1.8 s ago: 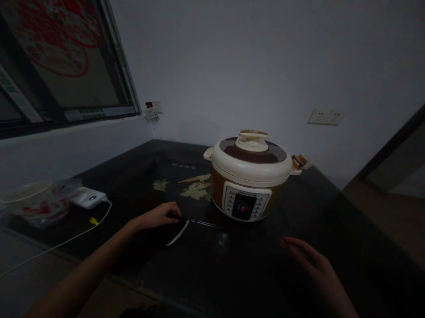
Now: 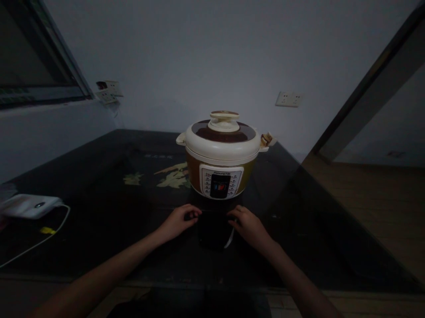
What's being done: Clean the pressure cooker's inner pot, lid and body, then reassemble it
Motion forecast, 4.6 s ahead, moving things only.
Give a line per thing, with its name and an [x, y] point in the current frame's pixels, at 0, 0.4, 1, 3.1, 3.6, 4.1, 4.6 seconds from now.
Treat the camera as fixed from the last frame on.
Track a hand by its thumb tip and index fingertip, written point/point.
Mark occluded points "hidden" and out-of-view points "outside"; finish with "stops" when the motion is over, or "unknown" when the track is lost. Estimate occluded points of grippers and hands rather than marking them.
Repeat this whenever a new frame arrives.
cream and gold pressure cooker: [221, 158] [221, 158] [221, 158] [221, 158] [221, 166] [220, 168] [220, 172]
left hand: [195, 219]/[201, 214] [203, 217]/[203, 217] [199, 217]/[200, 218] [170, 127]/[172, 122] [187, 134]/[189, 132] [185, 137]/[186, 134] [181, 138]/[183, 134]
right hand: [232, 222]/[227, 218] [231, 224]/[226, 219] [234, 222]/[230, 221] [277, 152]/[287, 147] [263, 138]/[256, 139] [262, 144]/[257, 143] [264, 146]/[260, 145]

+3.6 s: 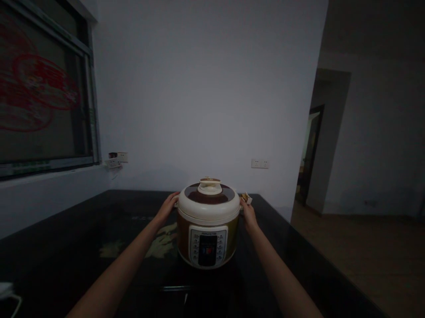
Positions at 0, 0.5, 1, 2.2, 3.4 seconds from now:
left hand: [180, 196]/[182, 194] [178, 199]/[179, 195] [175, 201]/[177, 196] [221, 180]/[216, 185] [220, 186]/[218, 185]

